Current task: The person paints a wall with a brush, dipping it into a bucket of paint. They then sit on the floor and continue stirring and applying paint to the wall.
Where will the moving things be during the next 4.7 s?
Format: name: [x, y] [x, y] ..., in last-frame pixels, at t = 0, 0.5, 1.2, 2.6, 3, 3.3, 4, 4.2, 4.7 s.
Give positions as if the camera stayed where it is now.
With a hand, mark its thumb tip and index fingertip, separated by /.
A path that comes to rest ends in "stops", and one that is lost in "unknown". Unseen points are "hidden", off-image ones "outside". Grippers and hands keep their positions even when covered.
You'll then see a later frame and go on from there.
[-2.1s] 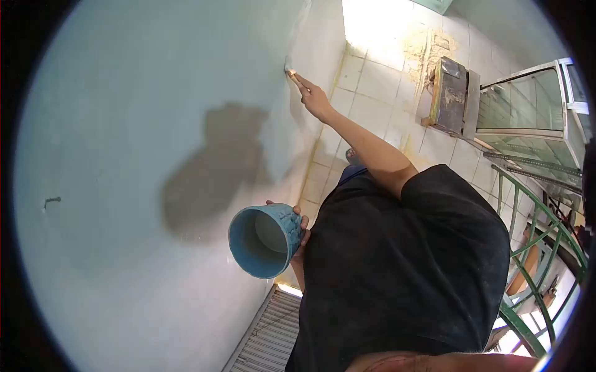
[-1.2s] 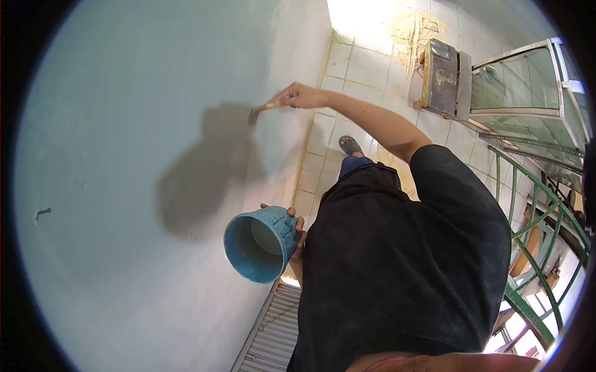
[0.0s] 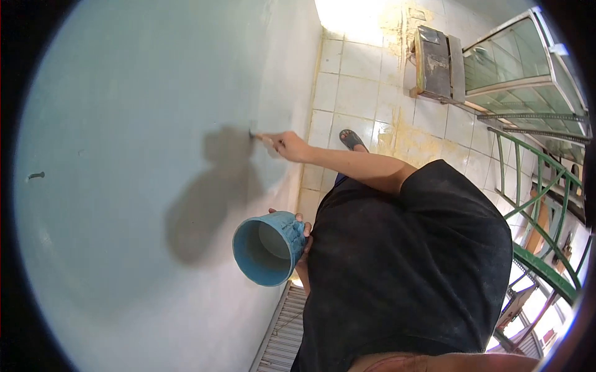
blue plastic paint bucket: [267, 248] [269, 247] [271, 251] hidden [274, 236] [282, 221] [288, 233] [286, 239] [289, 233]
paintbrush with red-tipped wooden handle: [265, 139] [269, 106] [269, 41] [268, 116] [282, 178] [307, 128] [269, 222] [262, 252] [263, 259]
right hand: [275, 145]/[266, 145] [271, 106]/[263, 105] [267, 44]/[267, 37] [274, 120]/[270, 115] [292, 177]/[290, 175] [313, 129]/[319, 131] [278, 233]/[282, 214] [270, 259]/[269, 246] [276, 261]/[271, 259]

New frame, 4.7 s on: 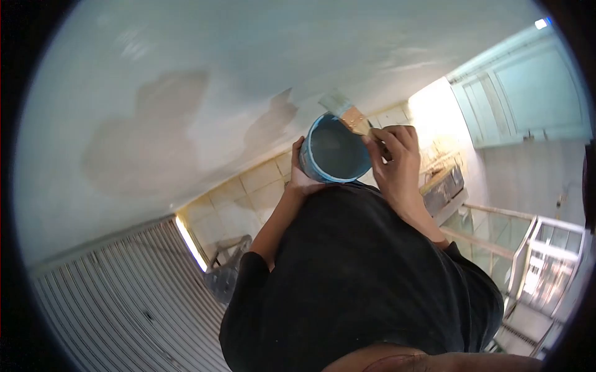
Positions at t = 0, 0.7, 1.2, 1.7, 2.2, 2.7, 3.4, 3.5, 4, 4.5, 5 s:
blue plastic paint bucket: [336, 150] [347, 143] [414, 130] [446, 120] [444, 115] [431, 123] [433, 127] [444, 129] [442, 159] [459, 152] [448, 151]
paintbrush with red-tipped wooden handle: [362, 126] [358, 138] [418, 127] [449, 119] [444, 115] [431, 122] [434, 126] [445, 128] [444, 159] [461, 152] [449, 151]
low worn wooden stool: [444, 193] [444, 193] [444, 193] [444, 193] [444, 193] [441, 190] [438, 194] [438, 193] [439, 193] [455, 179] [452, 182]
left hand: [297, 139]/[330, 134] [351, 138]/[372, 146] [423, 119]/[432, 127] [450, 108]/[460, 120] [448, 109]/[458, 125] [427, 110]/[432, 123] [429, 113]/[431, 126] [438, 115]/[443, 130] [439, 142]/[440, 157] [455, 137]/[456, 145] [443, 137]/[446, 149]
right hand: [368, 141]/[373, 133] [457, 143]/[448, 146] [384, 223]/[382, 228] [417, 199]/[417, 201] [434, 175]/[432, 179] [418, 182]/[419, 185] [420, 186]/[421, 187] [421, 185]/[421, 186] [422, 181]/[421, 181] [448, 161]/[449, 162] [447, 172]/[449, 170]

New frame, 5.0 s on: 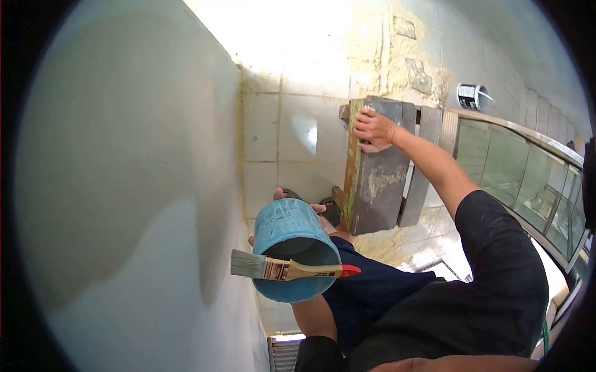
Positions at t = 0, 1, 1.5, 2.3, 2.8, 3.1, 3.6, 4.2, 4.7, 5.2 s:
blue plastic paint bucket: [294, 250] [303, 266] [302, 274] [289, 274] [290, 241] [307, 233] [302, 200] [303, 209] [312, 221] [330, 176]
paintbrush with red-tipped wooden handle: [292, 270] [294, 259] [294, 266] [282, 270] [283, 231] [307, 214] [300, 178] [295, 194] [302, 209] [372, 214]
low worn wooden stool: [386, 167] [394, 157] [396, 159] [376, 140] [395, 130] [389, 117] [394, 124] [390, 137] [353, 180] [353, 180]
left hand: [259, 222]/[296, 194] [292, 263]/[297, 236] [301, 283]/[304, 251] [264, 268]/[264, 232] [287, 235]/[297, 201] [309, 243]/[321, 195] [296, 217]/[316, 170] [284, 234]/[305, 190] [282, 253]/[300, 206] [300, 212]/[320, 162]
right hand: [361, 145]/[362, 132] [358, 151]/[357, 138] [360, 134]/[361, 125] [357, 131]/[359, 122] [356, 128]/[360, 122] [353, 118]/[354, 116] [356, 121]/[357, 117] [353, 121]/[355, 115] [401, 110]/[386, 101] [395, 215]/[401, 195]

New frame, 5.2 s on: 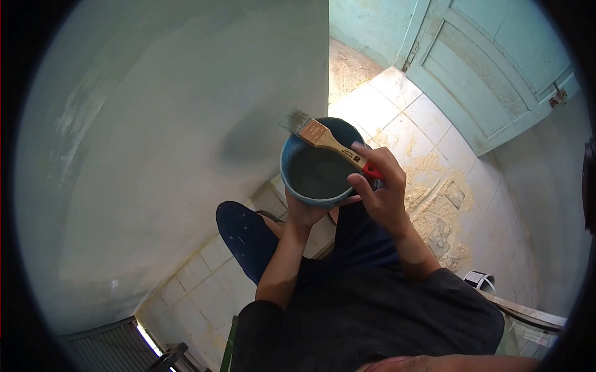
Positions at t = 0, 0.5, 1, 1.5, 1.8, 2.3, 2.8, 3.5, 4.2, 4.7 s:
blue plastic paint bucket: [323, 163] [321, 165] [295, 176] [294, 166] [289, 170] [286, 177] [288, 170] [288, 172] stops
paintbrush with red-tipped wooden handle: [332, 142] [333, 148] [298, 157] [303, 143] [305, 136] [272, 157] [279, 158] [284, 154] [287, 164] [285, 158]
left hand: [288, 165]/[325, 149] [290, 170]/[308, 166] [253, 177]/[286, 174] [257, 169]/[285, 165] [262, 177]/[277, 174] [268, 181]/[265, 174] [269, 176]/[271, 171] [268, 175]/[271, 173] [265, 178]/[270, 175] [264, 179]/[255, 176]
right hand: [346, 177]/[356, 144] [347, 168]/[351, 151] [316, 173]/[317, 160] [327, 152]/[327, 143] [322, 121]/[318, 116] [270, 161]/[274, 156] [279, 164]/[282, 160] [284, 158]/[282, 153] [292, 168]/[285, 165] [284, 162]/[284, 160]

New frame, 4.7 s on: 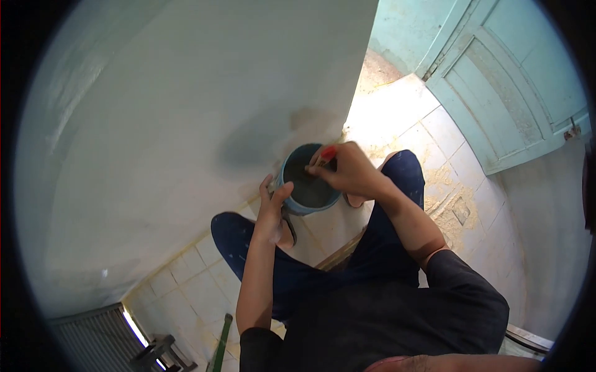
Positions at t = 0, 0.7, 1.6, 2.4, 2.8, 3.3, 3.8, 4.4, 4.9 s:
right hand: [316, 167]/[315, 164] [315, 166]/[315, 161] [309, 178]/[311, 173] [310, 167]/[315, 165] [311, 160]/[316, 160] [303, 160]/[317, 159] [305, 170]/[317, 166] [307, 169]/[315, 162] [311, 160]/[318, 154]

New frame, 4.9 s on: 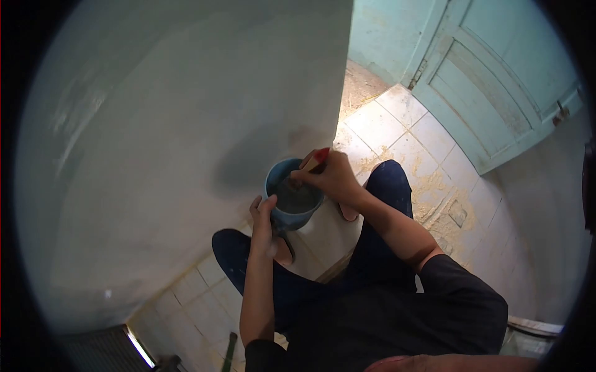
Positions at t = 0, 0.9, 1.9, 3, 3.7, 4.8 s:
paintbrush with red-tipped wooden handle: [306, 168] [326, 133] [356, 33] [319, 67] [316, 53] [292, 62]
left hand: [271, 197]/[261, 198] [264, 199]/[268, 197] [271, 198]/[275, 192] [268, 197]/[275, 191] [267, 197]/[276, 190] [266, 200]/[267, 194]
right hand: [298, 175]/[304, 169] [329, 133]/[323, 129] [348, 30]/[355, 25] [314, 71]/[318, 63] [307, 56]/[313, 48] [287, 67]/[291, 59]

